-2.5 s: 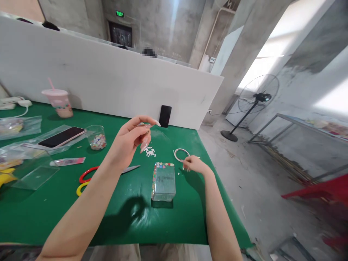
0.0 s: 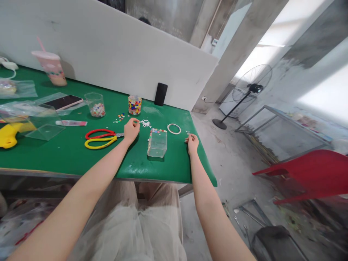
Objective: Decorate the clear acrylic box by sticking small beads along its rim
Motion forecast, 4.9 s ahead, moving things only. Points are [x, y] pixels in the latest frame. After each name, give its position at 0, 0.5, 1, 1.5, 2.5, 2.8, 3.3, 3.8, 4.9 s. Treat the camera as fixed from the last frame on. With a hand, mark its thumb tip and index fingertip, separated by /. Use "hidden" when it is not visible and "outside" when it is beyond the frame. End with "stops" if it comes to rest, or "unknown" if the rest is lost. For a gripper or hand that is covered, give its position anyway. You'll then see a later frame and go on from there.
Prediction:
right hand: [188, 133]/[189, 133] [187, 132]/[189, 131] [160, 109]/[159, 122] [174, 95]/[171, 112] [184, 99]/[182, 85] [182, 98]/[181, 87] [187, 95]/[182, 91] [181, 94]/[174, 90] [184, 92]/[180, 87]

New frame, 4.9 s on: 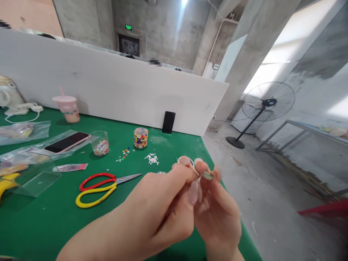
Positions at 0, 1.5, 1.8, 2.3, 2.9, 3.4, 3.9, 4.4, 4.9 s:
small square grey-green bead: [208, 175] [231, 161] [236, 164] [240, 166] [240, 169] [242, 169] [209, 158] [189, 151] hidden
left hand: [183, 190]/[192, 200] [156, 156]/[155, 152] [157, 157]/[156, 152] [159, 159]/[159, 154] [157, 160]/[156, 157] [160, 153]/[160, 153] [183, 140]/[182, 165] [189, 148]/[184, 164] [183, 140]/[168, 163]
right hand: [213, 172]/[206, 168] [236, 155]/[227, 159] [242, 157]/[233, 166] [249, 156]/[231, 166] [247, 159]/[237, 170] [253, 159]/[227, 173] [187, 154]/[182, 145] [188, 150]/[178, 133] [178, 164]/[181, 161]

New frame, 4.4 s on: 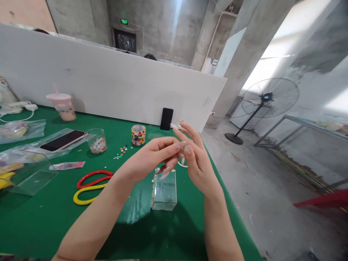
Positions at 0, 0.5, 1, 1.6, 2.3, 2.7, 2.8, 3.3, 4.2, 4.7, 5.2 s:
white double-sided tape roll: [183, 162] [182, 158] [190, 163] [178, 152] [179, 151] [181, 156] [183, 157] [188, 156] [195, 159] [194, 160] [195, 165]
small square grey-green bead: [184, 146] hidden hidden hidden [149, 138] [149, 144] [151, 146] hidden hidden hidden hidden
left hand: [184, 143]/[179, 159] [178, 134]/[162, 159] [178, 132]/[159, 164] [157, 115]/[149, 144] [157, 123]/[144, 159] [163, 130]/[146, 166] [166, 131]/[146, 165] [173, 138]/[150, 172] [174, 138]/[153, 176] [175, 136]/[156, 177] [182, 148]/[165, 176]
right hand: [183, 145]/[174, 128] [176, 160]/[179, 157] [174, 162]/[177, 158] [170, 150]/[172, 148] [182, 175]/[180, 166] [183, 182]/[181, 174] [185, 182]/[182, 175] [187, 176]/[184, 170] [193, 175]/[191, 171] [192, 174]/[191, 169] [192, 176]/[189, 173]

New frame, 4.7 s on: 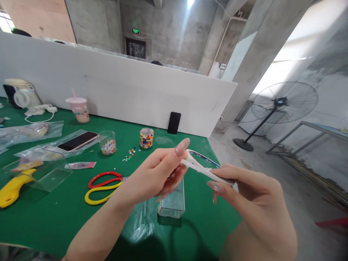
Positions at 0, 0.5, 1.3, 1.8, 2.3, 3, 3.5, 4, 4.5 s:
white double-sided tape roll: [209, 168] [210, 173] [201, 155] [209, 192] [192, 161] [187, 148] [187, 144] [184, 144] [182, 148]
red and yellow scissors: [109, 186] [109, 186] [109, 186] [109, 186] [109, 186] [110, 191] [126, 170] [131, 178] [133, 182]
left hand: [192, 143]/[171, 183] [198, 155]/[180, 183] [172, 211]/[156, 214] [153, 220]/[155, 222] [134, 187]/[127, 188] [113, 193]/[108, 192] [133, 174]/[131, 174] [144, 186]/[140, 174] [147, 187]/[141, 174]
right hand: [207, 182]/[206, 177] [206, 184]/[204, 181] [208, 144]/[205, 149] [223, 155]/[213, 172] [214, 149]/[203, 157] [193, 154]/[188, 152] [188, 155]/[185, 152] [185, 156]/[183, 154] [183, 158]/[180, 158]

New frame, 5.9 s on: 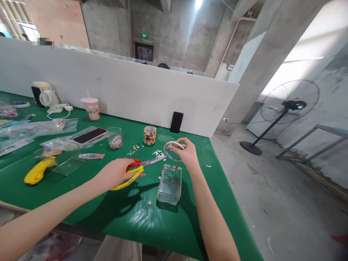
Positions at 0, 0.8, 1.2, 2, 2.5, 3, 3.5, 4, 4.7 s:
white double-sided tape roll: [175, 151] [174, 151] [192, 144] [204, 141] [204, 141] [201, 144] [199, 144] [200, 143] [188, 147]
red and yellow scissors: [135, 170] [129, 175] stops
left hand: [142, 171]/[136, 172] [169, 147]/[165, 150] [165, 151]/[163, 148] [161, 156]/[159, 152] [161, 154]/[159, 151] [155, 151]/[154, 148] [158, 150]/[156, 148] [154, 180]/[146, 182] [152, 203]/[147, 205]
right hand: [168, 146]/[174, 145] [173, 140]/[174, 143] [191, 134]/[191, 138] [207, 131]/[206, 135] [206, 132]/[206, 135] [204, 132]/[203, 136] [201, 133]/[200, 137] [203, 133]/[201, 137] [192, 134]/[187, 140]

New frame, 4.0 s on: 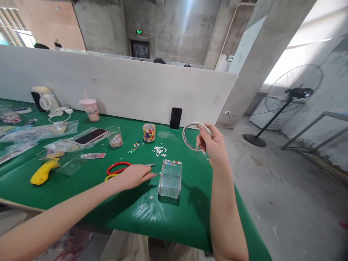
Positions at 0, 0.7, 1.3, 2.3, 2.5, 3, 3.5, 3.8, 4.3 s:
white double-sided tape roll: [196, 136] [184, 140] [188, 124] [183, 129] [177, 133] [179, 140] [184, 139] [185, 142] [186, 143]
small square grey-green bead: [151, 197] hidden hidden hidden hidden [164, 136] [170, 135] [172, 139] hidden
left hand: [154, 176]/[147, 178] [153, 198]/[149, 200] [160, 126]/[161, 128] [160, 124]/[156, 128] [163, 122]/[161, 126] [166, 137]/[170, 133] [171, 137]/[177, 129] [172, 142]/[178, 136] [175, 150]/[184, 141]
right hand: [198, 126]/[197, 130] [186, 127]/[182, 134] [192, 129]/[183, 129] [189, 141]/[177, 130] [183, 143]/[170, 132] [187, 146]/[173, 140] [190, 144]/[175, 137] [190, 146]/[176, 139] [188, 146]/[178, 144]

